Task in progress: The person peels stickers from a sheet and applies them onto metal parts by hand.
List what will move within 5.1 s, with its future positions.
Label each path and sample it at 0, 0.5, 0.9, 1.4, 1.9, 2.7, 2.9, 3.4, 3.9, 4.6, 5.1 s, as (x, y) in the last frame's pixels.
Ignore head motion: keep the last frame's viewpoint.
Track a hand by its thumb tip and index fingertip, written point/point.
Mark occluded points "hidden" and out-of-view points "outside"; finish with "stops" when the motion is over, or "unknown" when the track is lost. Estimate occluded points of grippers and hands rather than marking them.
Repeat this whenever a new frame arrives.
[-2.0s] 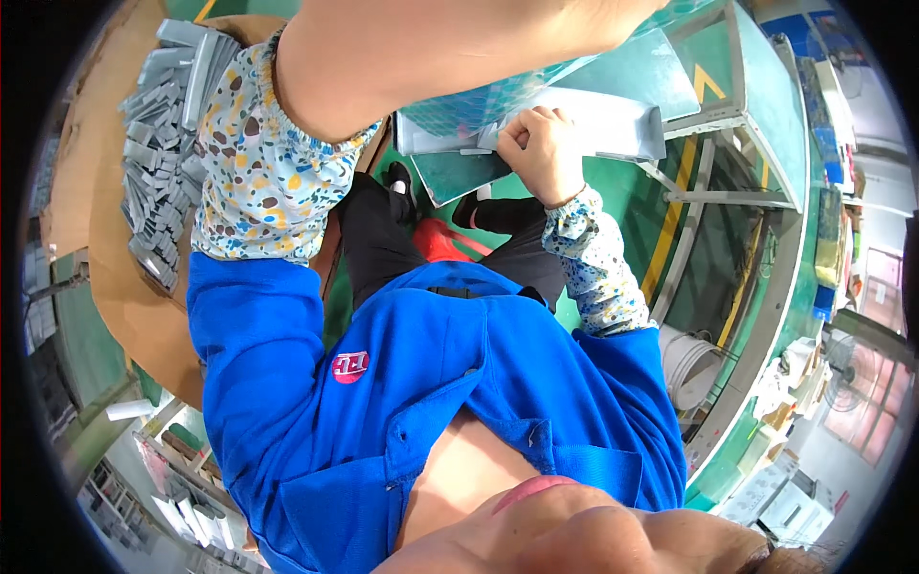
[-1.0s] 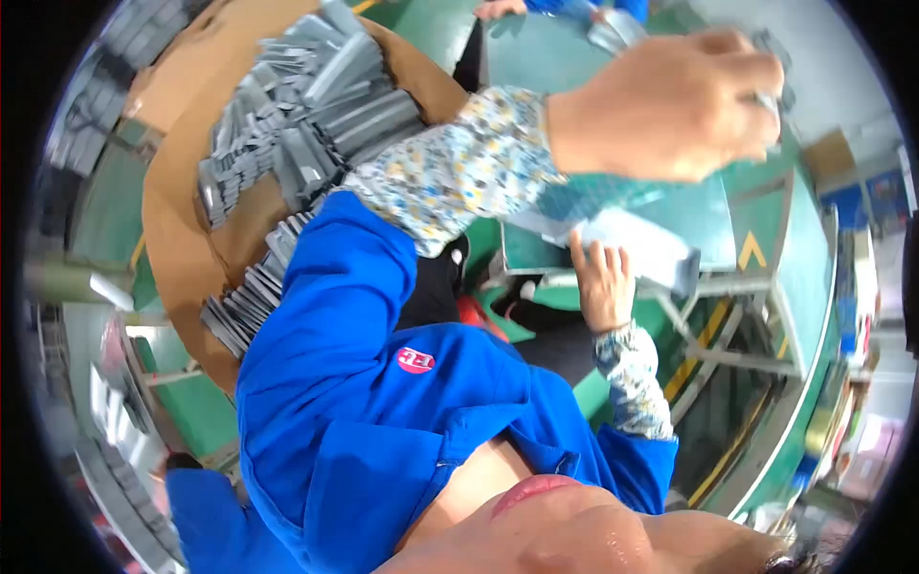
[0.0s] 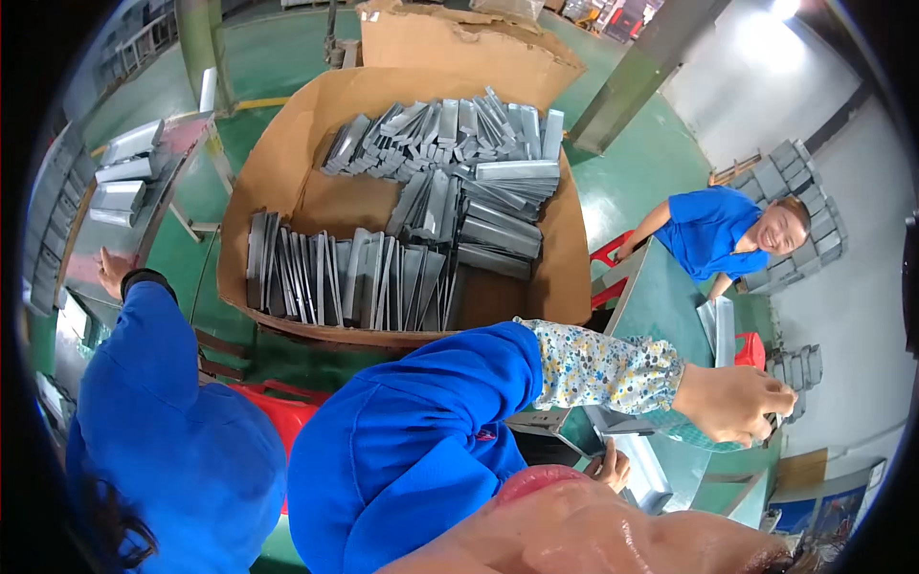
translucent blue-green sticker sheet: (692, 429) (691, 425) (688, 428) (700, 435) (684, 472) (537, 408) (556, 405) (567, 378) (507, 247) (555, 354) (564, 346)
long gray metal channel part: (617, 420) (634, 419) (639, 422) (654, 424) (717, 431) (605, 429) (610, 431) (618, 429) (629, 429) stops
left hand: (740, 445)/(740, 431) (744, 440)/(743, 426) (742, 441)/(745, 427) (746, 436)/(747, 425) (710, 463)/(713, 452) (564, 362)/(559, 366) (580, 367)/(577, 367) (566, 357)/(566, 354) (470, 239)/(469, 236) (550, 347)/(551, 337) (554, 343)/(564, 320)
right hand: (600, 460)/(611, 440) (713, 500)/(748, 532) (672, 480)/(704, 491) (628, 419)/(656, 417) (665, 451)/(678, 446) (653, 435)/(654, 419) (657, 438)/(655, 422) (633, 425)/(633, 409) (611, 438)/(609, 424) (596, 445)/(596, 432) (592, 445)/(592, 432)

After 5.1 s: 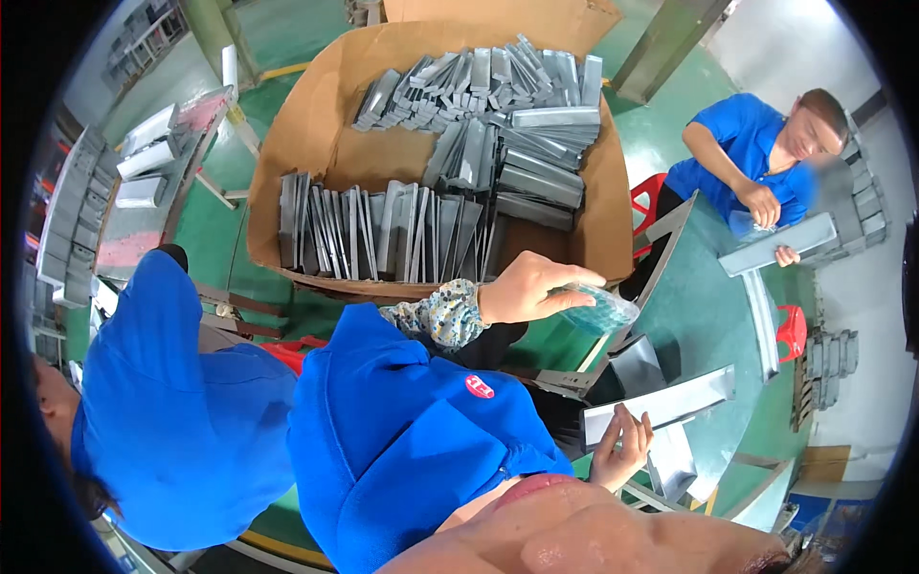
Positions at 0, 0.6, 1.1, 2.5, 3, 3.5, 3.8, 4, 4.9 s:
translucent blue-green sticker sheet: (597, 310) (575, 219) (518, 131) (529, 176) (564, 296) (485, 127) (539, 209) (555, 231) (471, 121)
left hand: (587, 306)/(599, 281) (555, 207)/(559, 185) (494, 150)/(473, 117) (532, 203)/(537, 185) (564, 286)/(567, 274) (467, 104)/(455, 88) (521, 181)/(522, 162) (550, 201)/(552, 183) (486, 63)/(479, 52)
right hand: (620, 419)/(621, 406) (617, 415)/(616, 402) (616, 414)/(615, 400) (614, 419)/(613, 408) (610, 420)/(611, 410) (610, 431)/(611, 420) (609, 425)/(610, 415) (610, 428)/(612, 418) (603, 442)/(603, 432)

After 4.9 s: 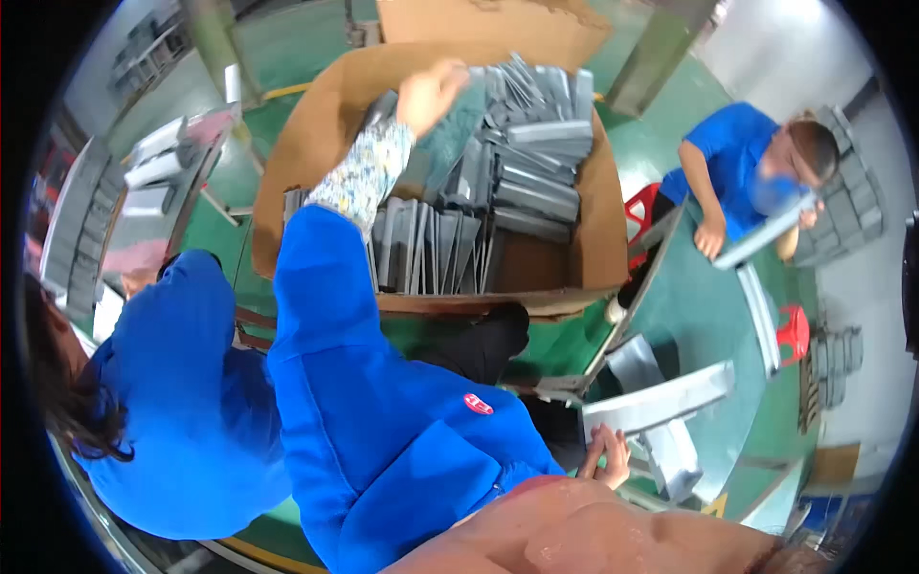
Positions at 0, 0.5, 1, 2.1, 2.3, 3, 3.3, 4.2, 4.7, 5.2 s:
translucent blue-green sticker sheet: (451, 132) (585, 358) (612, 454) (606, 415) (596, 413) (565, 404) (561, 398) (571, 392) (576, 374) (554, 336)
left hand: (461, 76)/(454, 66) (563, 352)/(590, 340) (633, 433)/(644, 421) (615, 391)/(626, 389) (605, 390)/(617, 391) (598, 391)/(612, 391) (596, 387)/(604, 381) (596, 374)/(603, 370) (591, 330)/(588, 334) (563, 296)/(576, 286)
right hand: (603, 435)/(603, 425) (610, 432)/(618, 423) (634, 457)/(648, 450) (627, 410)/(636, 409) (620, 411)/(628, 411) (622, 407)/(625, 409) (616, 395)/(619, 400) (611, 389)/(617, 388) (671, 388)/(679, 385) (712, 388)/(725, 395)

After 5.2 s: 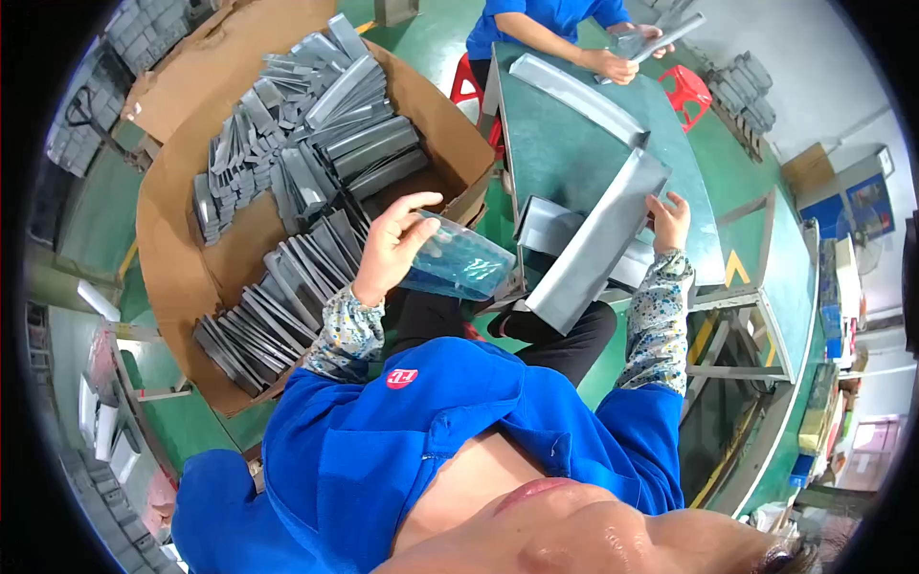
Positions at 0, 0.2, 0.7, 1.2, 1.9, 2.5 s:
translucent blue-green sticker sheet: (457, 261) (429, 248) (454, 104) hidden hidden (525, 81)
long gray metal channel part: (599, 241) (631, 192) (587, 100) (595, 112) (592, 118) (583, 145)
left hand: (436, 221)/(443, 203) (411, 191)/(425, 179) (435, 98)/(459, 86) (652, 58)/(616, 22) (641, 51)/(631, 30) (651, 52)/(639, 40)
right hand: (651, 195)/(669, 192) (677, 151)/(701, 142) (637, 67)/(667, 56) (652, 71)/(669, 54) (691, 88)/(706, 75) (574, 157)/(576, 164)

